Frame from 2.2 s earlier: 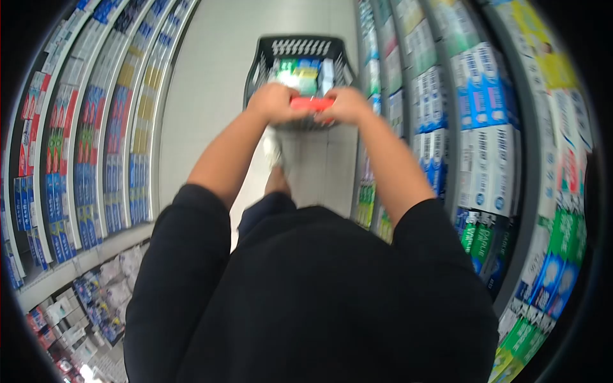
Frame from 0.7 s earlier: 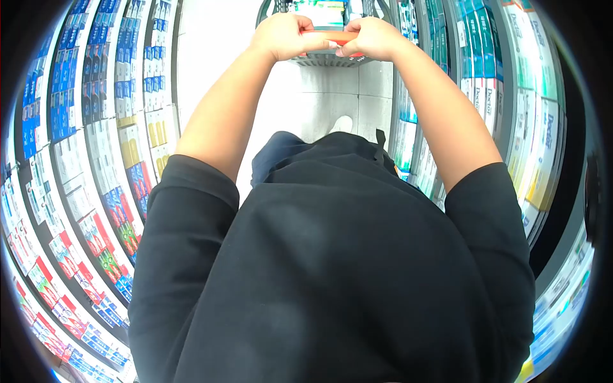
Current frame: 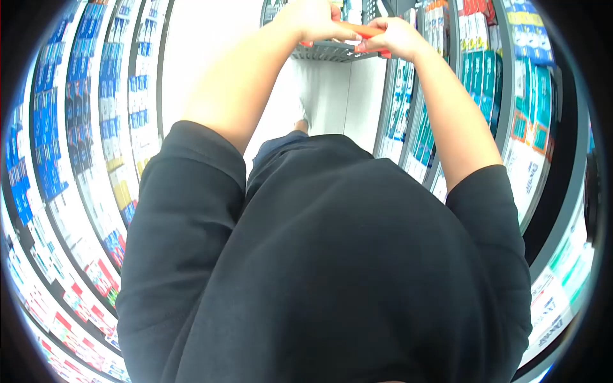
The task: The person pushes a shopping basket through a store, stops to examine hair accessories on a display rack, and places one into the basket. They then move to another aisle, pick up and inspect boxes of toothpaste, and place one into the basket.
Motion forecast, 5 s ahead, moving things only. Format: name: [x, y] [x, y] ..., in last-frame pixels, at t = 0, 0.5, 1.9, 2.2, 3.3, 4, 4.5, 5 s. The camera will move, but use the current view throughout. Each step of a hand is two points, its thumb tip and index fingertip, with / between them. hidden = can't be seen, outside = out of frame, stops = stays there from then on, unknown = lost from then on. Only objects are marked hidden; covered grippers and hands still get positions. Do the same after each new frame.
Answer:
dark shopping basket with red handle: [328, 27] outside hidden hidden hidden hidden hidden hidden
left hand: [353, 38]/[326, 28] outside unknown
right hand: [363, 47]/[367, 35] outside unknown

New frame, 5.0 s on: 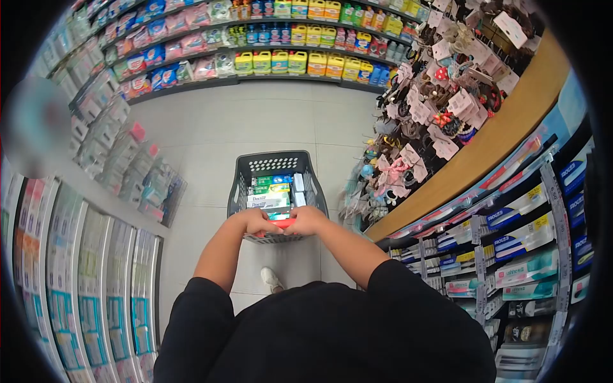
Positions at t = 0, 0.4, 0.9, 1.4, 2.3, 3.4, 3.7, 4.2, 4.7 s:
dark shopping basket with red handle: [276, 192] [270, 157] [287, 131] [300, 114] [296, 107] [296, 98] stops
thin brown hair ties on pink card: hidden hidden [431, 151] [431, 151] [431, 151] [423, 136] [423, 138] [422, 133] [419, 132]
left hand: [278, 233]/[268, 231] [271, 192]/[262, 190] [271, 160]/[262, 159] [273, 138]/[267, 137] [276, 129]/[272, 134] [281, 124]/[286, 129] [280, 128]/[285, 131] [294, 126]/[294, 125] [294, 125]/[291, 126]
right hand: [287, 235]/[294, 223] [279, 195]/[288, 186] [279, 165]/[288, 163] [282, 139]/[287, 138] [379, 128]/[380, 127] [406, 116]/[406, 120] stops

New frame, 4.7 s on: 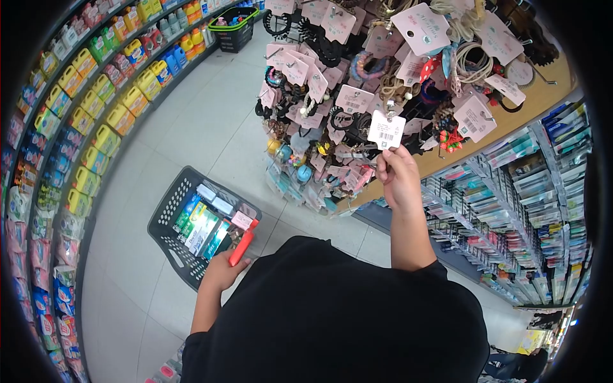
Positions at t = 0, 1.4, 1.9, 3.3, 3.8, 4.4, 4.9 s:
thin brown hair ties on pink card: [385, 136] [381, 177] [432, 184] [389, 133] [388, 124] stops
right hand: [386, 150]/[381, 146] [399, 173]/[393, 184] [416, 167]/[414, 189] [384, 139]/[377, 140] [375, 167]/[379, 151] [352, 129]/[366, 113] [349, 123]/[349, 123]

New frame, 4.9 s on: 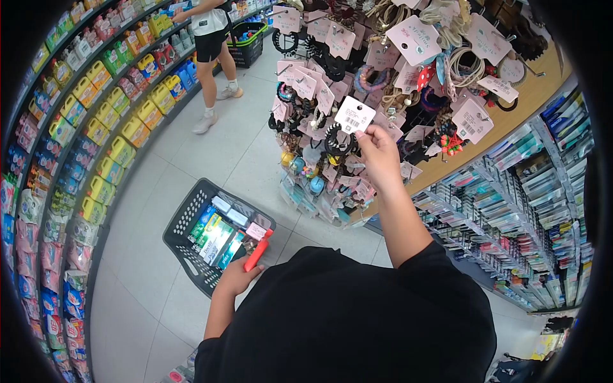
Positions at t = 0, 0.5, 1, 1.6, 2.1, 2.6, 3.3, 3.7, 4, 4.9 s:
black and white coil hair ties on pink card: [349, 125] [423, 146] [444, 168] [352, 135] [353, 124] [358, 114] stops
braided pearl hair ties on pink card: [321, 106] [321, 106] [321, 106] [321, 106] [321, 106] [321, 106] [320, 108] [322, 120] [389, 137] [322, 113]
right hand: [355, 133]/[356, 133] [415, 153]/[408, 148] [425, 163]/[427, 170] [364, 138]/[360, 139] [360, 129]/[364, 137] [325, 120]/[335, 114] [327, 101]/[326, 117] [337, 109]/[326, 119] [382, 134]/[380, 157] [333, 103]/[324, 115]

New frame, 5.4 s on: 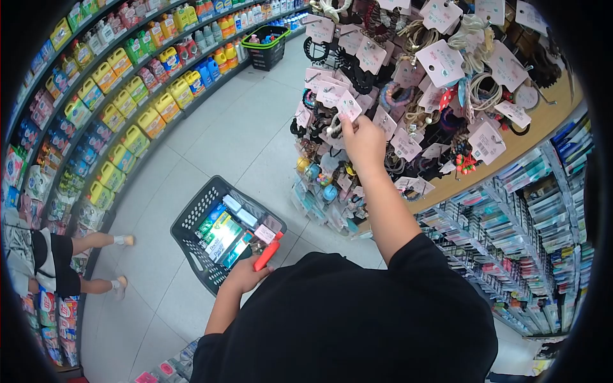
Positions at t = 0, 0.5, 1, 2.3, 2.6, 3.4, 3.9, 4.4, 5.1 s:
dark shopping basket with red handle: [227, 234] [228, 232] [223, 236] [231, 296] [232, 321] [202, 324] [232, 337] [285, 336] [340, 336]
left hand: [273, 269]/[263, 265] [273, 269]/[264, 265] [270, 269]/[261, 264] [252, 336]/[241, 328] [248, 368]/[243, 357] [178, 358]/[176, 342] [189, 337]/[189, 323] [222, 309]/[219, 292] [303, 297]/[295, 276]
right hand: [341, 118]/[354, 130] [302, 187]/[314, 185] [276, 262]/[267, 250] [264, 323]/[264, 318] [260, 358]/[263, 352] [195, 376]/[194, 366] [194, 356]/[202, 348] [212, 341]/[225, 336] [282, 333]/[302, 314]

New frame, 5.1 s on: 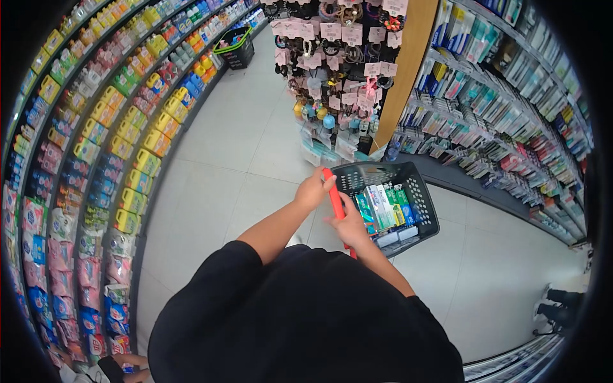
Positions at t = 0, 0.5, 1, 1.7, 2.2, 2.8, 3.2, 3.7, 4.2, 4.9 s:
dark shopping basket with red handle: [383, 209] [393, 172] [409, 168] [411, 174] [412, 173] [410, 170] [410, 170] [409, 169] [435, 159] [434, 159]
gray pom-pom hair tie: hidden [316, 85] [316, 85] [306, 86] [309, 87] [309, 91] [308, 90] [300, 87] [308, 88] [328, 83]
left hand: [334, 178]/[322, 167] [339, 141]/[334, 134] [317, 82]/[315, 82] [301, 77]/[313, 80] [308, 81]/[315, 82] [309, 85]/[316, 85] [308, 83]/[315, 84] [298, 84]/[303, 84] [307, 85]/[311, 86] [317, 82]/[313, 76]
right hand: [327, 220]/[339, 195] [386, 200]/[394, 179] [424, 187]/[430, 189] [434, 185]/[439, 190] [435, 186]/[441, 190] [433, 181]/[440, 187] [433, 181]/[440, 187] [431, 180]/[439, 186] [436, 178]/[443, 186] [435, 177]/[442, 185]

